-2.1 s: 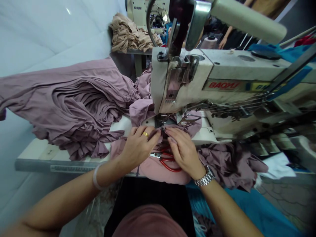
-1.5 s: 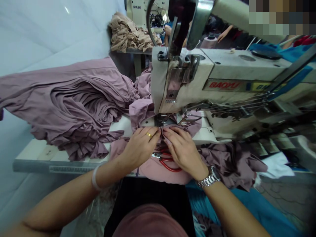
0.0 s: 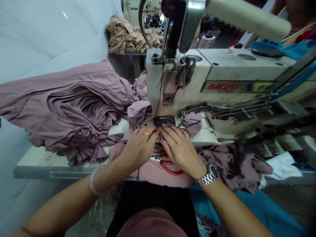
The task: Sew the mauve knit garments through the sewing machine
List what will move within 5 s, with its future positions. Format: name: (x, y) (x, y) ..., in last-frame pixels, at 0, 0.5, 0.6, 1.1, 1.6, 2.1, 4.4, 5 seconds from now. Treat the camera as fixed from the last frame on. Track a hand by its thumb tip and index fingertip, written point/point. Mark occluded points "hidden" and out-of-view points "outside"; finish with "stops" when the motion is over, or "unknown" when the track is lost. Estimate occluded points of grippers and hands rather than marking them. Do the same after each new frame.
mauve knit garment: (160, 132) (160, 132) (160, 132) (160, 131) (159, 127) (154, 124) (145, 106) (153, 121)
left hand: (154, 141)/(159, 132) (154, 140)/(159, 131) (154, 140)/(159, 131) (155, 142)/(159, 135) (156, 140)/(159, 136) (156, 136)/(157, 132) (123, 116)/(129, 111) (115, 143)/(110, 146)
right hand: (164, 143)/(161, 131) (164, 144)/(161, 132) (163, 143)/(161, 131) (163, 142)/(160, 131) (165, 139)/(159, 132) (168, 136)/(160, 129) unknown

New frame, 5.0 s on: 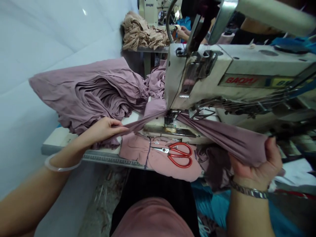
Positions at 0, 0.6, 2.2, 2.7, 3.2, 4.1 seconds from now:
red-handled scissors: (174, 153) (174, 153) (173, 151) (192, 170) (172, 145) (184, 163)
mauve knit garment: (165, 114) (167, 128) (158, 128) (158, 128) (158, 128) hidden
left hand: (129, 130)/(123, 134) (164, 133)/(171, 129) (165, 84)/(169, 85) unknown
right hand: (268, 138)/(258, 133) (182, 137)/(177, 127) (186, 164)/(174, 154) (199, 177)/(187, 160) (168, 147)/(164, 135) (178, 165)/(176, 155)

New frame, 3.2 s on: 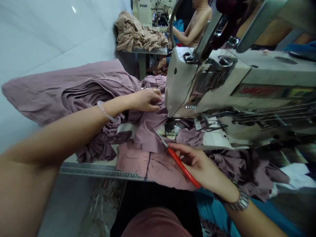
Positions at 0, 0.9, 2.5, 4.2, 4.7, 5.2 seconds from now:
red-handled scissors: (175, 157) (188, 176) (185, 178) (196, 174) (188, 158) (189, 158)
mauve knit garment: (152, 135) hidden hidden (153, 160) stops
bunch of sewn mauve garments: (154, 86) hidden (150, 96) hidden hidden hidden
right hand: (172, 160)/(165, 145) (183, 180)/(179, 165) (184, 177)/(170, 161) (202, 182)/(196, 165) (191, 165)/(185, 153) (194, 167)/(188, 154)

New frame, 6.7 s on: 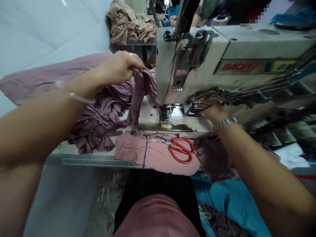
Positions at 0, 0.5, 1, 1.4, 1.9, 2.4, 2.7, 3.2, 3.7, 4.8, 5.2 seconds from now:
mauve knit garment: (143, 89) (145, 91) (146, 94) (153, 98) (158, 103) (164, 126) (165, 128) (165, 128) (164, 128) (165, 126) (165, 125)

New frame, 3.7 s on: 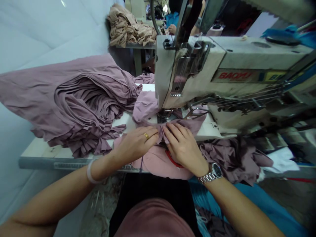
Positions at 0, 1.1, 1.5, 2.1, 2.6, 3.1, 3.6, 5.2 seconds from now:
mauve knit garment: (161, 131) (163, 129) (163, 128) (163, 123) (159, 117) (158, 115) (156, 112) (145, 100)
left hand: (154, 139)/(158, 135) (156, 136)/(162, 127) (157, 134)/(163, 125) (159, 135)/(162, 130) (162, 136)/(162, 125) (161, 136)/(163, 125) (163, 137)/(163, 125) (116, 107)/(119, 103)
right hand: (168, 141)/(164, 127) (167, 139)/(164, 126) (166, 137)/(163, 125) (167, 136)/(163, 130) (168, 131)/(164, 124) (171, 131)/(165, 124) (173, 134)/(166, 125) (206, 103)/(196, 105)

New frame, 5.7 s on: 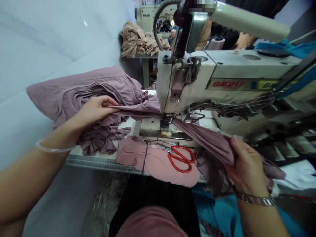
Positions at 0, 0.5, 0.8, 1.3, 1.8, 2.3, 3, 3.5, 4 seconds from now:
mauve knit garment: (158, 111) (157, 111) (158, 112) (166, 135) (161, 134) (166, 133) (165, 132) (166, 132) (165, 126)
left hand: (118, 110)/(117, 107) (126, 112)/(122, 111) (123, 103)/(121, 108) (154, 141)/(159, 137) (159, 132)/(159, 131) (158, 139)/(164, 132) (159, 138)/(165, 130) stops
right hand: (230, 139)/(228, 140) (226, 140)/(229, 143) (223, 141)/(223, 143) (180, 144)/(175, 135) (176, 145)/(173, 134) (172, 143)/(171, 131) (170, 142)/(166, 131) (171, 142)/(167, 131) (169, 138)/(166, 127)

